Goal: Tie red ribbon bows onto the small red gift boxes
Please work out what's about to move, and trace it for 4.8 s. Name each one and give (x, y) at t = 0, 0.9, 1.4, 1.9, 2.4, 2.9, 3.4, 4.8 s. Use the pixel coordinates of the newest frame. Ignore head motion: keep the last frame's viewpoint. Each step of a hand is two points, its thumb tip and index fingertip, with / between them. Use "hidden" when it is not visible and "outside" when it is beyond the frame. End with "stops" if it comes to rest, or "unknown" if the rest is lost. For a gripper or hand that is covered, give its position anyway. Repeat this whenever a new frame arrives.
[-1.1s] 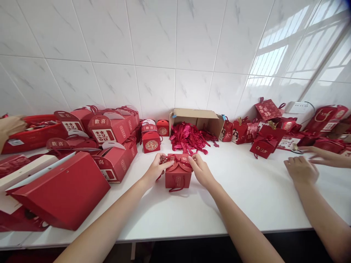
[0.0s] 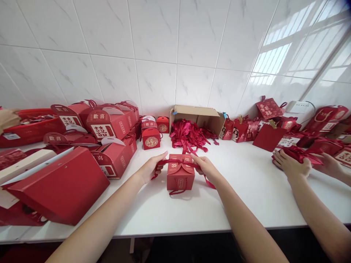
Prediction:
red satin ribbon: (180, 161) (181, 163) (194, 152) (187, 157) (184, 160) (189, 155) (184, 157) (182, 158)
left hand: (170, 154)/(166, 163) (170, 161)/(159, 163) (191, 158)/(189, 155) (180, 155)/(177, 150) (174, 157)/(167, 169) (197, 141)/(195, 148) (180, 154)/(178, 157) (182, 160)/(180, 158)
right hand: (190, 155)/(199, 167) (197, 158)/(201, 167) (200, 156)/(196, 157) (186, 157)/(185, 161) (184, 158)/(186, 160) (182, 160)/(187, 166) (184, 156)/(187, 162) (183, 158)/(181, 165)

